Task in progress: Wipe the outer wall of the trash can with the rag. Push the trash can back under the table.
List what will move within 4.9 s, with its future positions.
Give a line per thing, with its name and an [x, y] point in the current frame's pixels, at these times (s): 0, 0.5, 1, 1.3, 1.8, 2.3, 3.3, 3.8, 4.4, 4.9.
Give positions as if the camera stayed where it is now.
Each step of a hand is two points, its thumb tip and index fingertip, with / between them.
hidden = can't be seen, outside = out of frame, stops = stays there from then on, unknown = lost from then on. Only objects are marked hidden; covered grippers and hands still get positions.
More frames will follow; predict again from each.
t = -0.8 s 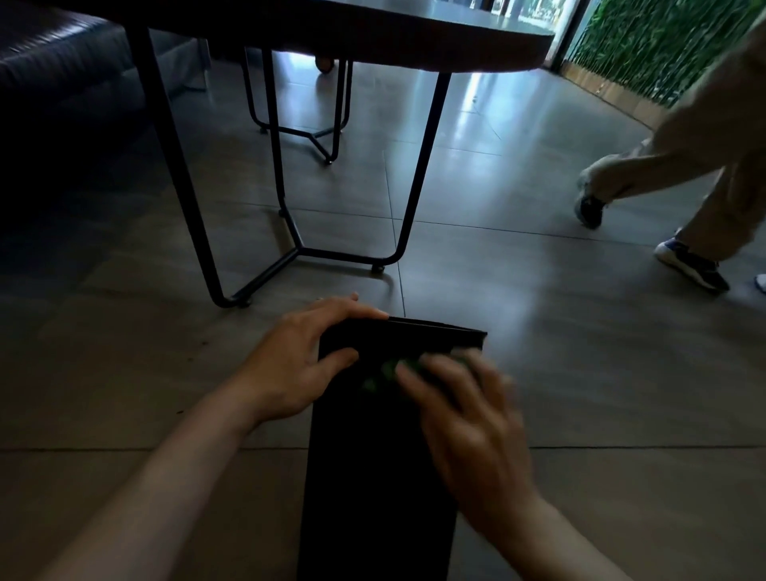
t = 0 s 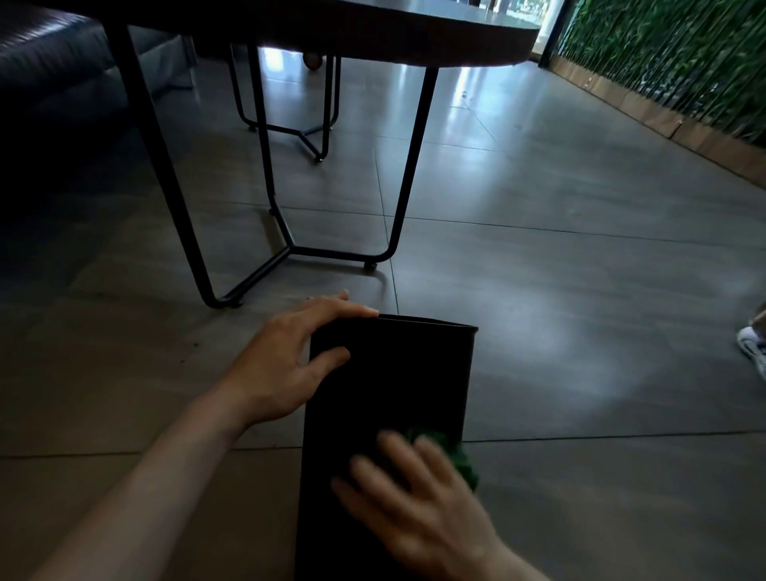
black trash can: [377, 437] [375, 457] [375, 453] [344, 450] [329, 443] [354, 406] [365, 375] [370, 391] stops
green rag: [443, 458] [416, 401] [537, 397] [510, 429] [479, 463] [497, 448] [491, 428] [505, 300] [584, 295] [492, 297]
left hand: [345, 350]/[373, 312] [346, 355]/[375, 316] [341, 360]/[371, 321] [296, 356]/[319, 327] [241, 304]/[273, 289] [262, 293]/[298, 310] [274, 306]/[278, 305] unknown
right hand: [366, 497]/[339, 478] [406, 423]/[392, 394] [535, 359]/[534, 340] [500, 380]/[501, 363] [453, 373]/[436, 392] [469, 367]/[461, 367] [469, 343]/[474, 348] [509, 146]/[430, 232] [514, 296]/[486, 254] [540, 323]/[516, 278]

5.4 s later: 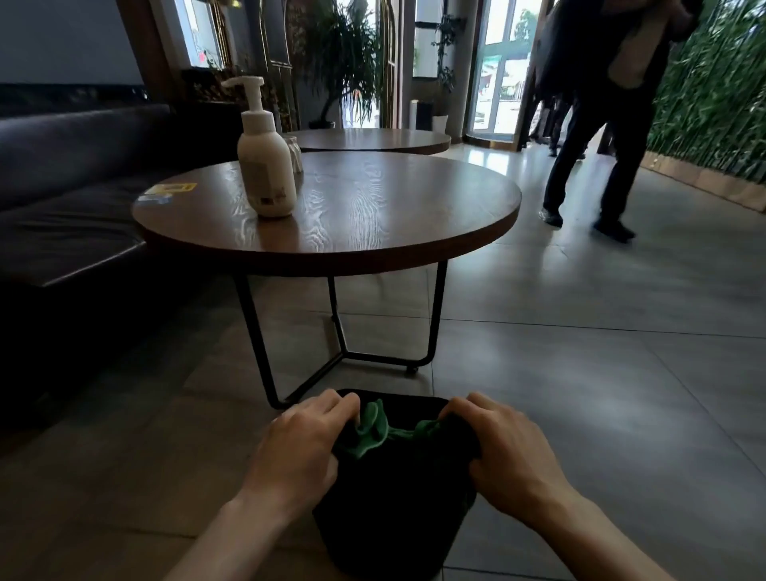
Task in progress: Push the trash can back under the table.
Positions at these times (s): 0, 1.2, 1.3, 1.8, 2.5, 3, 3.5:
green rag: [401, 437] hidden hidden outside [459, 54] [430, 138] [430, 170]

